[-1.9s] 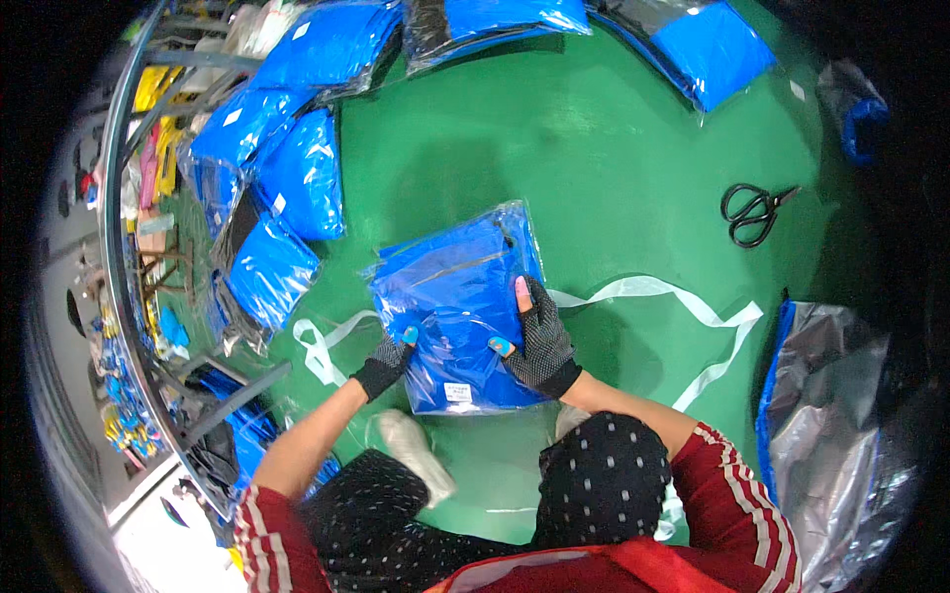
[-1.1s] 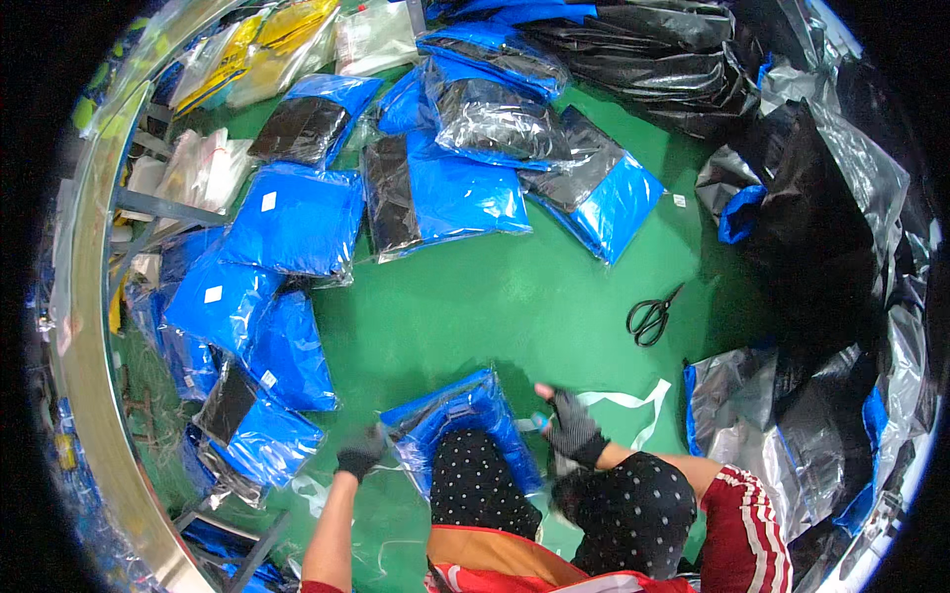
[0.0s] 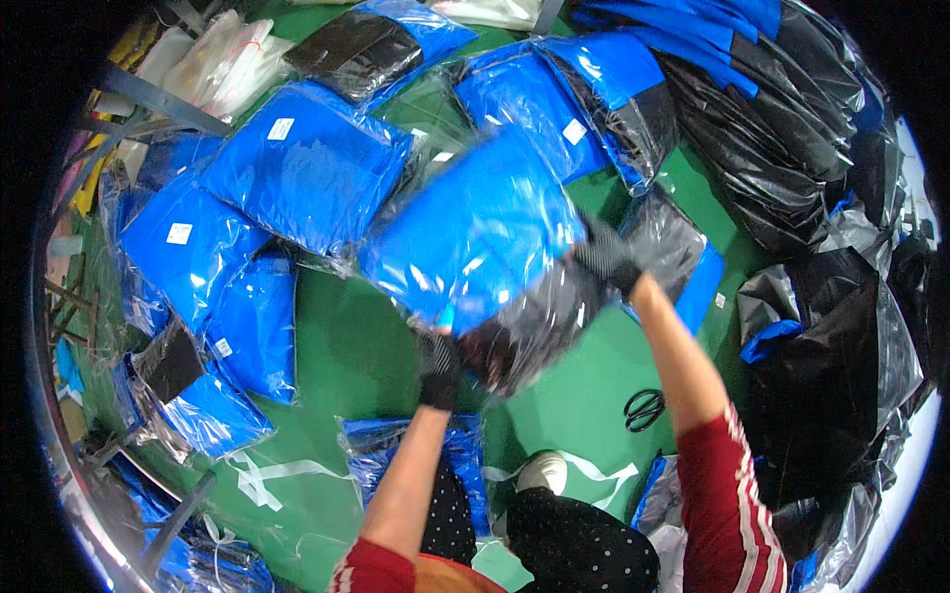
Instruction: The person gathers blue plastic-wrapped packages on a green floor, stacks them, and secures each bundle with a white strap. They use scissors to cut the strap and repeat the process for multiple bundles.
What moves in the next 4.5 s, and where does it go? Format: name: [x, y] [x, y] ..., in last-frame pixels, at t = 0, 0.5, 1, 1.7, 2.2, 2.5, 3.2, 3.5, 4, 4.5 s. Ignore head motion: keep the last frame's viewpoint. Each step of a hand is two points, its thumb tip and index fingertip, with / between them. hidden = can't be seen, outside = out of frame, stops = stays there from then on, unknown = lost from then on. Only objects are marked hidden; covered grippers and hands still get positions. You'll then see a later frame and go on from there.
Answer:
blue and black wrapped package: [482, 259] [476, 331] [383, 508] [402, 486] [418, 469] [423, 463] stops
blue and black wrapped package: hidden hidden [390, 423] [400, 447] [409, 435] [409, 428] hidden hidden hidden hidden
blue and grey wrapped package: [671, 255] [671, 255] [671, 255] [671, 255] [671, 255] [671, 255] [656, 288] [672, 341] [473, 291] [486, 324]
blue wrapped package with label: [527, 107] [527, 107] [527, 107] [527, 107] [527, 107] [527, 107] [589, 206] [514, 289] hidden hidden
left hand: [440, 313]/[440, 307] [403, 328]/[409, 307] [304, 539]/[306, 516] [356, 511]/[350, 506] [388, 445]/[371, 423] [383, 432]/[373, 422] [474, 264]/[460, 258] [405, 354]/[399, 357] [401, 284]/[388, 265] [326, 293]/[344, 278]
right hand: [563, 244]/[567, 207] [542, 305]/[539, 297] [464, 547]/[469, 483] [467, 513]/[481, 470] [430, 464]/[432, 422] [439, 440]/[433, 416] [683, 331]/[661, 337] [702, 387]/[710, 374] [532, 323]/[561, 293] [561, 364]/[549, 323]

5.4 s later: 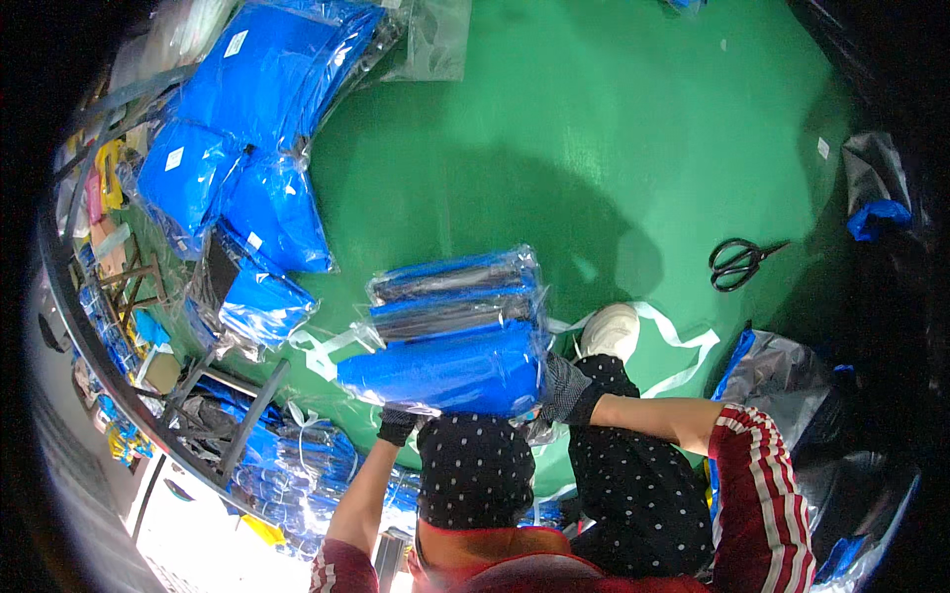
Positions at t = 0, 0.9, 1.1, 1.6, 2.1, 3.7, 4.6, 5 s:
blue and grey wrapped package: [442, 371] [479, 320] [474, 323] [474, 323] [474, 323] hidden hidden hidden
blue and black wrapped package: outside outside outside outside [552, 45] [449, 384] [435, 353] [458, 330]
blue wrapped package with label: [282, 71] [282, 71] [282, 71] [313, 69] [427, 101] [451, 325] hidden hidden
left hand: [401, 389]/[401, 379] [448, 367]/[427, 358] [409, 373]/[398, 346] [329, 152]/[326, 143] [435, 192]/[438, 176] [425, 436]/[418, 428] [447, 406]/[421, 395] [448, 381]/[443, 377]
right hand: [521, 418]/[518, 361] [487, 296]/[485, 273] [514, 195]/[520, 162] outside [728, 25]/[700, 13] [508, 415]/[539, 365] [430, 358]/[455, 289] [459, 300]/[477, 283]

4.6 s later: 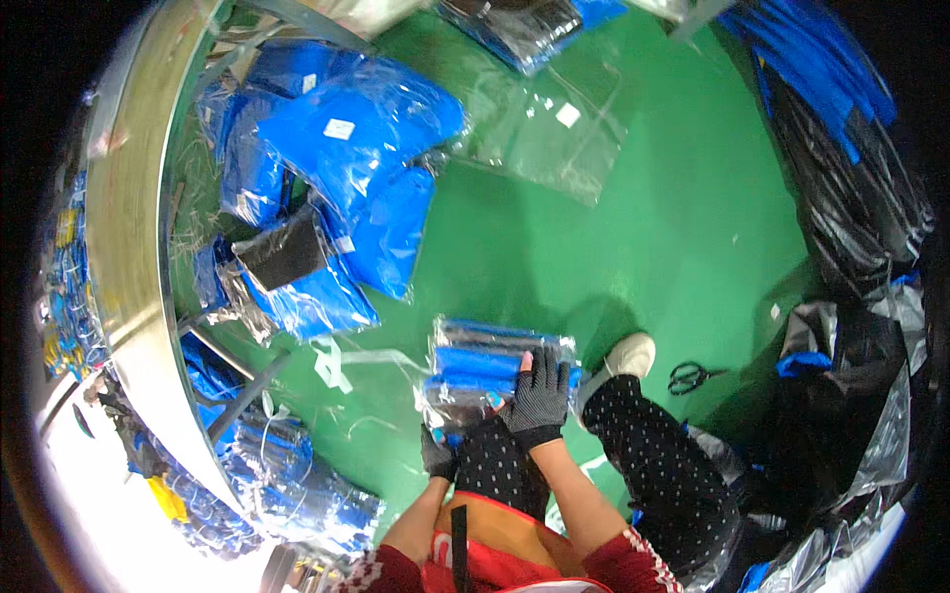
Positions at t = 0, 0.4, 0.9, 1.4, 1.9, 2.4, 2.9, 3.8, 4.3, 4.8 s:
blue wrapped package with label: [356, 130] [356, 130] [348, 134] [625, 184] [460, 224] [459, 230] [464, 210] [465, 450] [454, 439] [491, 393]
blue wrapped package with label: [383, 230] [383, 230] [383, 230] [436, 217] hidden hidden hidden [491, 365] hidden hidden
left hand: [447, 436]/[423, 422] [447, 416]/[440, 411] [365, 276]/[353, 254] [408, 210]/[368, 190] [391, 238]/[386, 222] [406, 244]/[344, 192] [400, 213]/[403, 213] [389, 467]/[381, 452] [409, 466]/[407, 455] [442, 371]/[412, 353]
right hand: [499, 396]/[534, 355] [513, 359]/[526, 351] [397, 142]/[391, 157] [660, 264]/[659, 242] [527, 285]/[574, 210] [513, 277]/[522, 242] [504, 223]/[541, 205] [520, 483]/[549, 440] [509, 462]/[537, 424] [554, 374]/[579, 360]

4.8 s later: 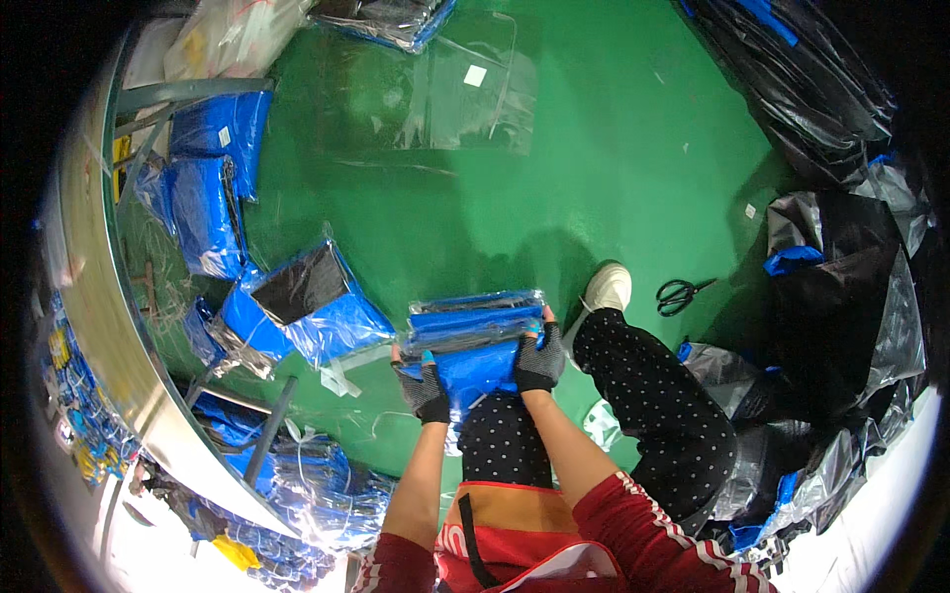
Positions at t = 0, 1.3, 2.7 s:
black and blue wrapped package: [386, 19] outside [448, 133]
empty clear plastic bag: [478, 86] [247, 275] hidden
white strap: [601, 425] hidden [611, 316]
left hand: [426, 355]/[394, 346] [134, 378]/[133, 354] [372, 328]/[383, 330]
right hand: [529, 329]/[551, 309] [431, 35]/[443, 46] [574, 332]/[576, 339]

